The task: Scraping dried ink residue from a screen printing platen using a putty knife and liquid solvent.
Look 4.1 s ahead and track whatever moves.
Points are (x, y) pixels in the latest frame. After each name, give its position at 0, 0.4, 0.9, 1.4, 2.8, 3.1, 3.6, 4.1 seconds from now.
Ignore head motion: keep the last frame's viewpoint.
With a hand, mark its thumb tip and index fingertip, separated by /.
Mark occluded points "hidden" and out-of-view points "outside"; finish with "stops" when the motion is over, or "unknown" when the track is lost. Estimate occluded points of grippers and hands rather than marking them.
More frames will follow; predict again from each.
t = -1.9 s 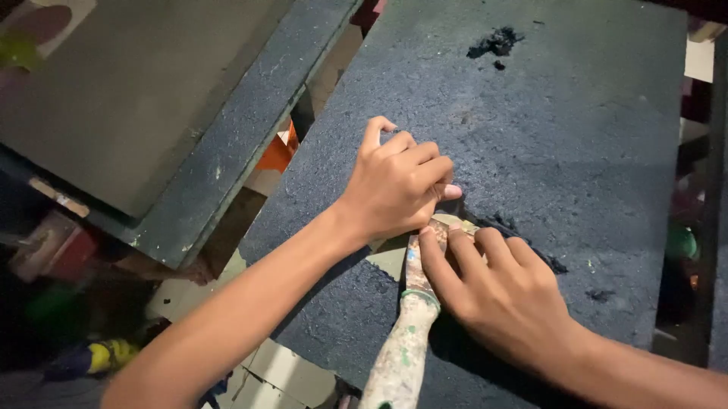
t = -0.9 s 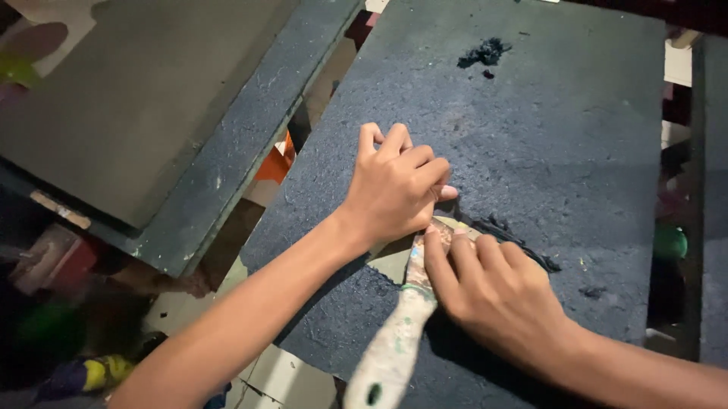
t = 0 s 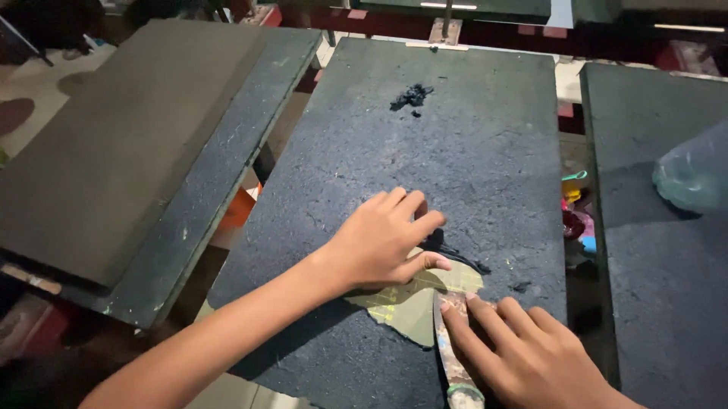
rusty putty knife with white handle: (461, 377) (461, 379) (460, 373) (414, 328) (410, 307) (435, 335) (412, 355) (419, 363)
left hand: (450, 264)/(431, 224) (481, 267)/(460, 229) (480, 245)/(438, 240) (480, 235)/(446, 232) (485, 227)/(455, 226) (487, 238)/(438, 220) (440, 220)/(401, 210) (330, 193)/(325, 206)
right hand: (456, 339)/(453, 308) (462, 330)/(453, 308) (457, 333)/(454, 308) (424, 285)/(410, 266) (432, 263)/(408, 246) (448, 285)/(439, 267) (415, 324)/(406, 290) (416, 315)/(410, 293)

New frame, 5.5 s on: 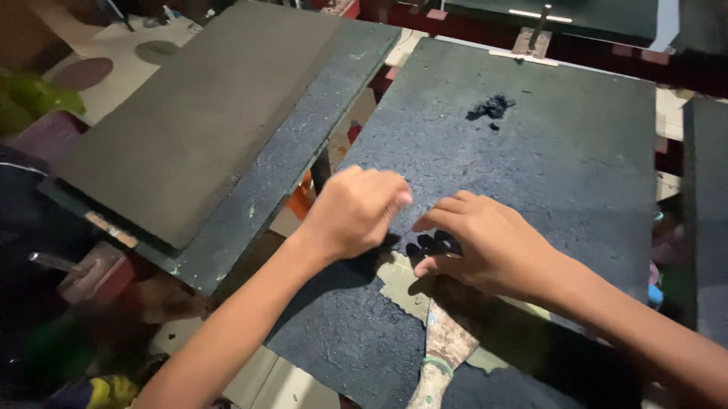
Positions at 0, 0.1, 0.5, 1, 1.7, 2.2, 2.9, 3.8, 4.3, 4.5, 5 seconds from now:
left hand: (407, 196)/(401, 197) (400, 186)/(386, 188) (409, 199)/(389, 207) (407, 199)/(386, 205) (409, 209)/(391, 216) (393, 173)/(373, 192) (405, 194)/(384, 207) (416, 217)/(395, 215) (421, 262)/(414, 238) (417, 248)/(402, 238) (450, 275)/(426, 226)
right hand: (418, 277)/(418, 234) (417, 274)/(416, 242) (416, 248)/(430, 244) (414, 219)/(426, 224) (405, 243)/(423, 236) (398, 261)/(414, 234) (407, 238)/(419, 232) (407, 241)/(420, 229) (429, 247)/(435, 244) (430, 240)/(437, 236) (441, 275)/(456, 239)

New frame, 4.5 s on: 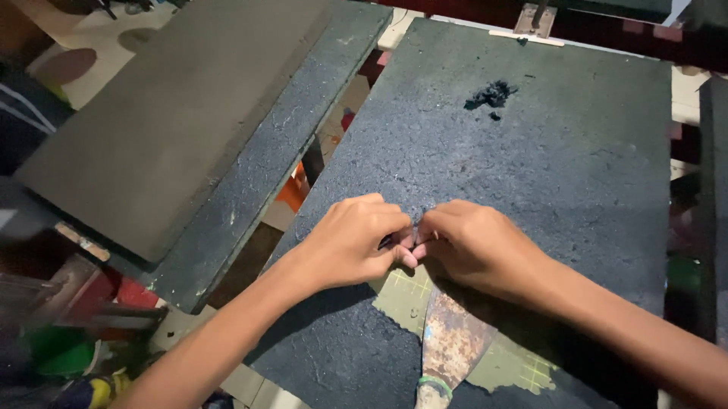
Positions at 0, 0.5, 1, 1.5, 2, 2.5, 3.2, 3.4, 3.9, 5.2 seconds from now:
left hand: (410, 258)/(393, 247) (447, 289)/(420, 234) (463, 265)/(414, 235) (488, 261)/(444, 223) (502, 264)/(470, 233) (501, 248)/(463, 240) (493, 236)/(457, 239) (513, 241)/(466, 242) (497, 244)/(470, 224) (475, 214)/(432, 220)
right hand: (425, 248)/(432, 244) (438, 285)/(453, 244) (443, 251)/(453, 243) (482, 196)/(493, 219) (494, 287)/(516, 255) (474, 269)/(507, 260) (478, 263)/(513, 255) (477, 275)/(511, 241) (495, 265)/(514, 251) outside/(455, 336)

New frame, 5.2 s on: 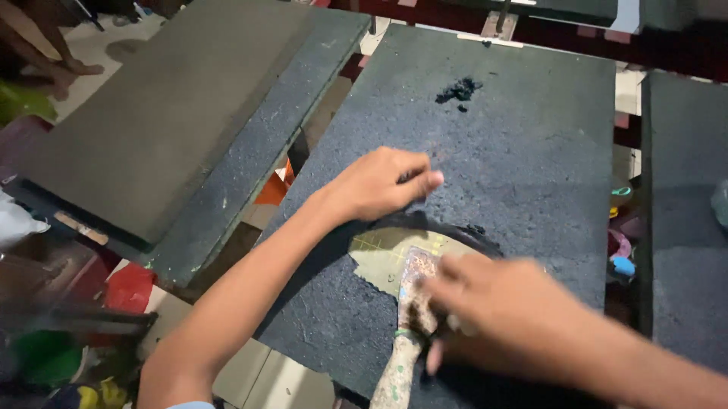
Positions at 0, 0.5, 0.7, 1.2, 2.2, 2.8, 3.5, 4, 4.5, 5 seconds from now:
rusty putty knife with white handle: (408, 334) (433, 331) (437, 322) (422, 304) (449, 293) (435, 293) (433, 287) (431, 289) (449, 294) (468, 361)
left hand: (440, 179)/(406, 191) (464, 212)/(415, 208) (464, 208)/(411, 205) (461, 198)/(413, 204) (461, 194)/(417, 200) (463, 189)/(420, 197) (461, 188)/(412, 195) (458, 181)/(415, 195) (458, 179)/(413, 194) (464, 155)/(469, 149)
right hand: (426, 362)/(428, 291) (421, 376)/(417, 341) (421, 377)/(442, 364) (434, 352)/(397, 303) (463, 309)/(431, 282) (445, 306)/(417, 287) (442, 298)/(414, 280) (439, 298)/(411, 279) (467, 355)/(441, 289) outside/(450, 357)

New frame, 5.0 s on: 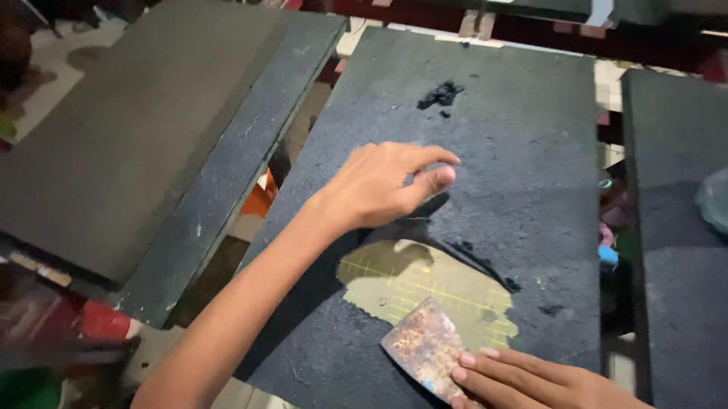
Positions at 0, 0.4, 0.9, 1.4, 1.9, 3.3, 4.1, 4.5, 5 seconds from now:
rusty putty knife with white handle: (469, 392) (474, 400) (476, 361) (510, 363) (511, 350) outside (510, 373) (476, 371) outside
left hand: (452, 175)/(455, 163) (519, 277)/(497, 240) (525, 251)/(475, 243) (524, 250)/(483, 246) (523, 248)/(483, 246) (544, 279)/(508, 268) (564, 283)/(513, 263) (547, 263)/(514, 260) (589, 282)/(523, 254)
right hand: outside/(450, 390) outside/(452, 395) (482, 361)/(447, 334) (519, 402)/(494, 349) (512, 374)/(503, 338) outside (518, 396)/(494, 354) (483, 373)/(450, 337) outside/(462, 394)

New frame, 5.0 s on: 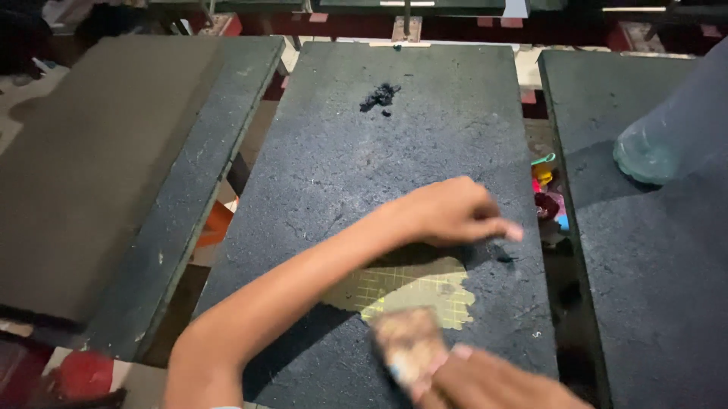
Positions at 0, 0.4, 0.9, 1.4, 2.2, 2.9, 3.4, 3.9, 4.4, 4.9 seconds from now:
rusty putty knife with white handle: (432, 389) (429, 388) (431, 371) (431, 370) (432, 375) (428, 371) (433, 375) (417, 359) (412, 354) (426, 365)
left hand: (521, 239)/(465, 226) (464, 183)/(432, 161) (378, 244)/(366, 224) (369, 223)/(368, 209) (352, 206)/(361, 208) (355, 223)/(351, 210) (355, 226)/(347, 220) (357, 237)/(347, 223) (358, 253)/(347, 221) (350, 225)/(340, 233)
right hand: (429, 395)/(430, 366) (442, 408)/(411, 378) (424, 384)/(393, 343) (424, 382)/(393, 335) outside/(392, 335) (425, 380)/(394, 335) (428, 406)/(394, 336) (417, 373)/(393, 330) (417, 359)/(396, 332) (429, 380)/(404, 334)

